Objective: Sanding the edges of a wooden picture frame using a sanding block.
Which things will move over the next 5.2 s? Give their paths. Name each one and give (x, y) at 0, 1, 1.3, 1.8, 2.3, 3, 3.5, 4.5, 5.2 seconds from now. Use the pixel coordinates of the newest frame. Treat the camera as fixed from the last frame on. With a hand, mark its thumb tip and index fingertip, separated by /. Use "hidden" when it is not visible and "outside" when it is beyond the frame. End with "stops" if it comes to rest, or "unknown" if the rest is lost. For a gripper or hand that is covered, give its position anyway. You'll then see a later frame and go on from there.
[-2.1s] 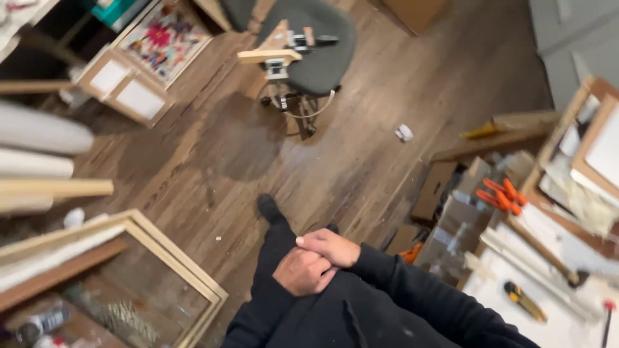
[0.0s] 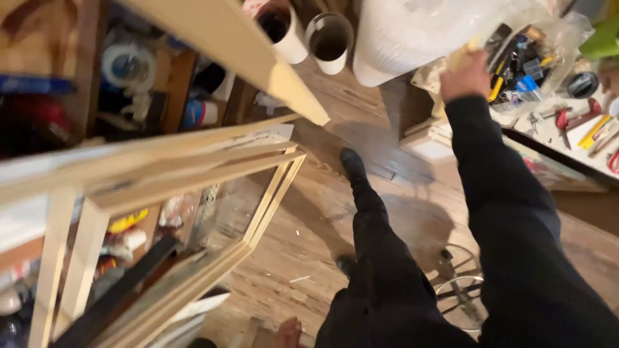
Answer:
yellow sanding block: (462, 55) (98, 116) (59, 50) outside outside outside outside outside outside
left hand: (299, 335)/(294, 329) outside outside outside outside outside outside outside outside
right hand: (446, 74)/(471, 55) (102, 121)/(92, 90) (65, 56)/(56, 23) outside outside outside outside outside outside

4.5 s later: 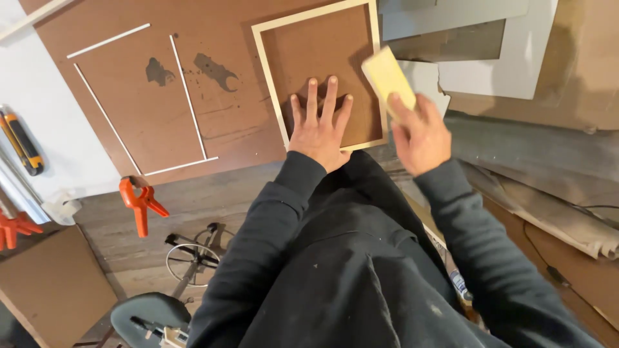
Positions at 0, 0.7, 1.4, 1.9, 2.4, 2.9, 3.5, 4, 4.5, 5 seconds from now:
yellow sanding block: (393, 89) (384, 85) (373, 68) (371, 50) (372, 44) (379, 39) (381, 119) (384, 118) (387, 93) (384, 50)
left hand: (347, 154)/(348, 96) (343, 151)/(337, 92) (340, 154)/(330, 90) (338, 156)/(330, 97) (339, 152)/(330, 93) (344, 153)/(334, 93) (341, 155)/(332, 95) (342, 157)/(335, 96) (346, 161)/(337, 102) (347, 161)/(338, 102)
right hand: (399, 128)/(395, 97) (390, 131)/(388, 100) (381, 106)/(377, 75) (371, 88)/(373, 54) (371, 87)/(373, 54) (380, 82)/(387, 50) (382, 135)/(385, 111) (387, 146)/(386, 124) (391, 117)/(392, 83) (390, 75)/(392, 41)

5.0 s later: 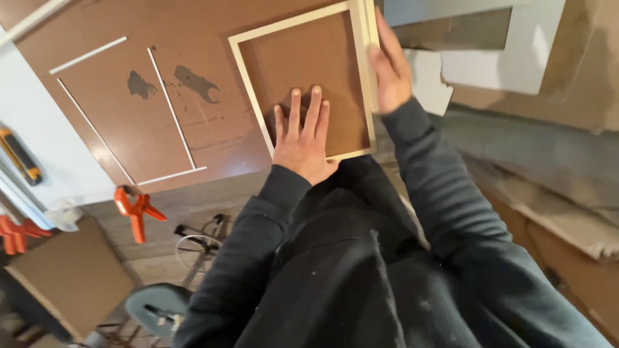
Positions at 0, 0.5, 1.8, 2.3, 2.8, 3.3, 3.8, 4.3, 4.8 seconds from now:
yellow sanding block: (369, 43) (376, 78) (375, 102) (382, 125) (382, 124) (382, 100) (372, 73) (379, 110) (373, 113)
left hand: (337, 160)/(324, 101) (337, 154)/(324, 96) (347, 154)/(363, 94) (351, 156)/(367, 97) (349, 154)/(366, 96) (351, 152)/(357, 90) (345, 151)/(342, 85) (344, 149)/(327, 81) (342, 147)/(325, 82)
right hand: (377, 70)/(377, 33) (382, 109)/(385, 73) (384, 123)/(382, 95) (387, 136)/(385, 107) (387, 125)/(385, 96) (384, 118)/(386, 91) (371, 108)/(376, 83) (388, 143)/(384, 123) (378, 147)/(375, 125)

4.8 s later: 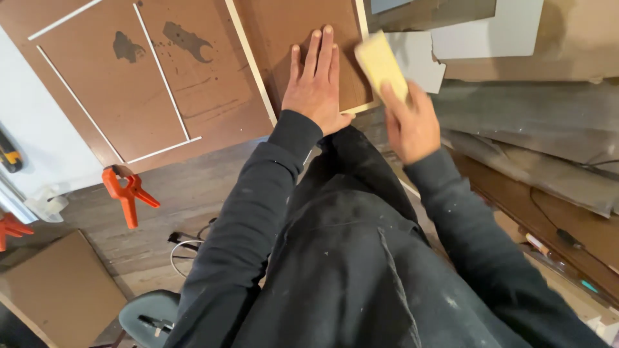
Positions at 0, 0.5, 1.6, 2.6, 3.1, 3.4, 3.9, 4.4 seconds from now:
yellow sanding block: (384, 72) (396, 108) outside outside outside (395, 64) (392, 46) outside
light wooden picture frame with brown backing: (304, 41) (302, 39) (304, 33) (302, 35) (305, 37) (314, 41) (312, 32) (308, 28)
left hand: (351, 116)/(332, 45) (354, 113)/(332, 40) (353, 111)/(335, 36) (354, 110)/(334, 37) (356, 117)/(335, 43) (362, 118)/(342, 43) (361, 111)/(341, 38) (358, 105)/(340, 33)
right hand: (390, 111)/(387, 85) (400, 131)/(397, 111) (382, 13)/outside (369, 22)/outside (380, 6)/outside (399, 67)/(394, 32) (386, 64)/(398, 23) outside

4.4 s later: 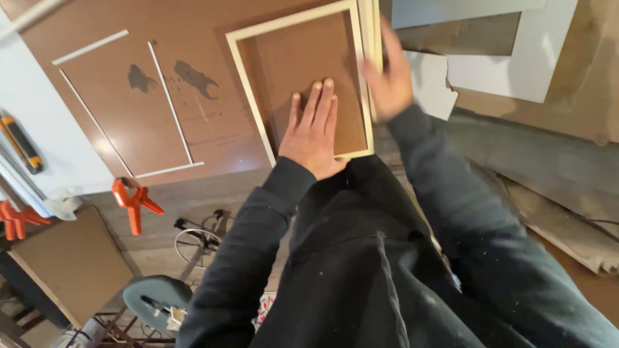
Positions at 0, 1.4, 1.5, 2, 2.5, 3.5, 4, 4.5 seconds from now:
yellow sanding block: (373, 46) (357, 34) (352, 15) (349, 28) (428, 238) (426, 184) (395, 125) (396, 129)
light wooden picture frame with brown backing: (303, 89) (302, 86) (299, 86) (299, 87) (299, 92) (309, 109) (318, 110) (317, 116)
left hand: (345, 159)/(331, 96) (344, 160)/(329, 93) (345, 160)/(329, 93) (340, 162)/(329, 94) (298, 142)/(304, 125) (327, 167)/(330, 164) (342, 166)/(341, 160) (363, 169)/(359, 110)
right hand: (366, 62)/(379, 22) (360, 67)/(368, 37) (354, 37)/(362, 5) (349, 43)/(353, 21) (414, 253)/(434, 241) (417, 202)/(436, 185) (400, 138)/(402, 112) (399, 136)/(401, 110)

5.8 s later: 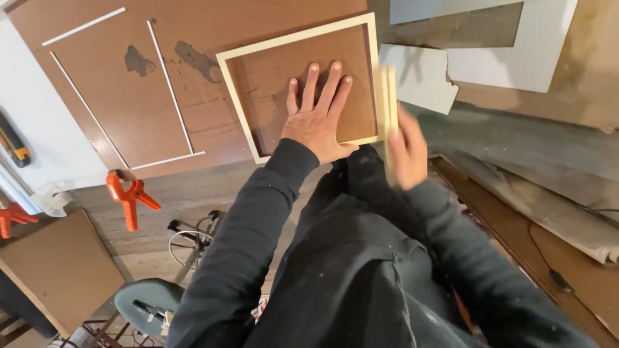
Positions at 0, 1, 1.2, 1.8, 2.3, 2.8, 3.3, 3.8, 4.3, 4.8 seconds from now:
yellow sanding block: (390, 124) (382, 32) (392, 122) (391, 47) (393, 38) (381, 76) (387, 113) (391, 133) (385, 88) (385, 45)
left hand: (354, 149)/(347, 78) (354, 154)/(347, 84) (357, 153)/(351, 81) (357, 154)/(351, 84) (355, 151)/(351, 82) (353, 147)/(343, 77) (355, 145)/(334, 71) (353, 142)/(332, 70) (352, 141)/(331, 64) (349, 141)/(328, 65)
right hand: (394, 126)/(394, 98) (388, 38)/(389, 8) (393, 130)/(391, 94) (393, 55)/(396, 27) (386, 31)/(392, 13) (382, 77)/(385, 58) (392, 151)/(386, 128) (397, 161)/(387, 141) (395, 125)/(386, 101) (389, 85)/(383, 56)

